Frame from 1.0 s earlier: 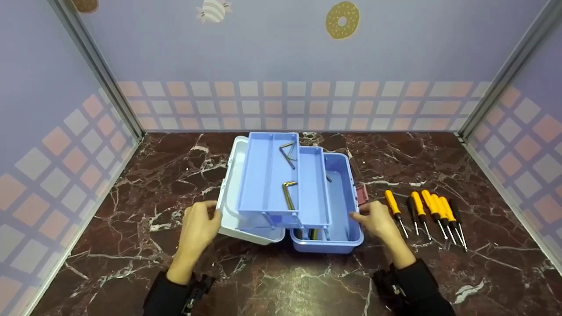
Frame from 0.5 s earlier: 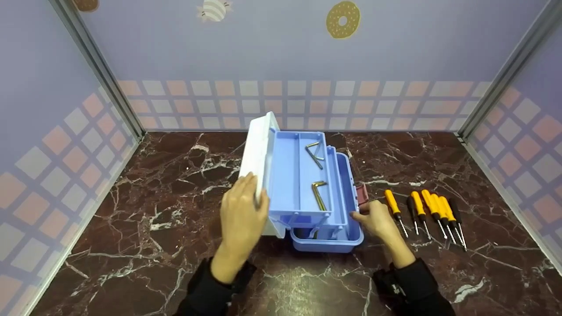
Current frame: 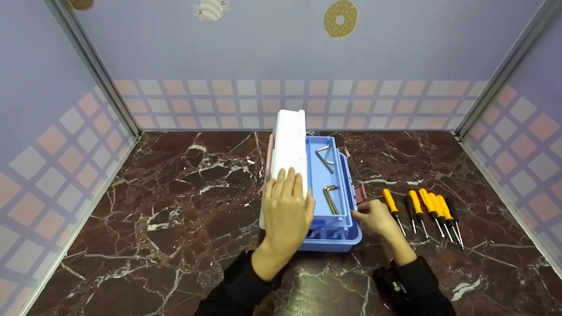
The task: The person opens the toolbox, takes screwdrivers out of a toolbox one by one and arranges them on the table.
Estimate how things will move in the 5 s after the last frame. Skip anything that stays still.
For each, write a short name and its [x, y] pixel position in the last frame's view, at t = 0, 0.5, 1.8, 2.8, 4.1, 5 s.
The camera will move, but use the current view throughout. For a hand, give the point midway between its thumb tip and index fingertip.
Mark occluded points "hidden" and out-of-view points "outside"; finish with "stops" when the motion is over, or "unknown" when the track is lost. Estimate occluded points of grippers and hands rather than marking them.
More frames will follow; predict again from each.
blue toolbox with white lid and pink handle: [314, 190] [316, 187] [323, 190] [326, 194] stops
left hand: [303, 179] [320, 182] [287, 185] [298, 187] stops
right hand: [350, 210] [341, 171] [352, 191] [363, 189] [353, 184] [352, 166]

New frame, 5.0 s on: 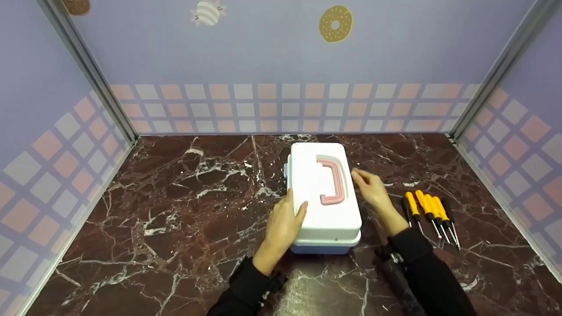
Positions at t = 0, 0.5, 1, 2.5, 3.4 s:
blue toolbox with white lid and pink handle: [323, 197] [323, 196] [318, 198] [308, 193] [312, 185]
left hand: [295, 192] [326, 212] [316, 218] [284, 211] [269, 185]
right hand: [349, 168] [335, 141] [336, 146] [348, 177] [346, 187]

